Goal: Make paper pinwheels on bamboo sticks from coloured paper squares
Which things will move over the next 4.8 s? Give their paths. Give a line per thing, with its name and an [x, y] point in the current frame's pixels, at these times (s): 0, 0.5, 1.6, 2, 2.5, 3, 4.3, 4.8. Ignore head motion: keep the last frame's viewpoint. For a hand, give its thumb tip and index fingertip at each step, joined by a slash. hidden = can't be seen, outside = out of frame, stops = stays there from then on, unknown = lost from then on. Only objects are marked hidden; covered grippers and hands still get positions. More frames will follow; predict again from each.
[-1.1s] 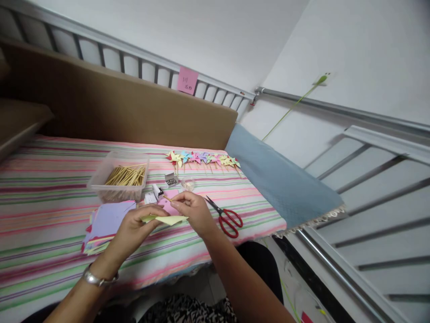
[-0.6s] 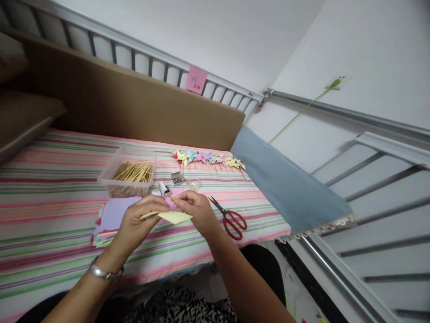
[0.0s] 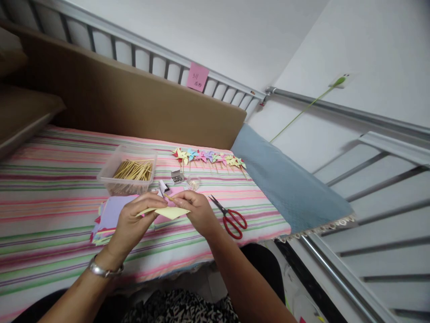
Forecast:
right hand: [174, 200]/[171, 203] [173, 201]/[168, 202] [177, 208]/[165, 201] stops

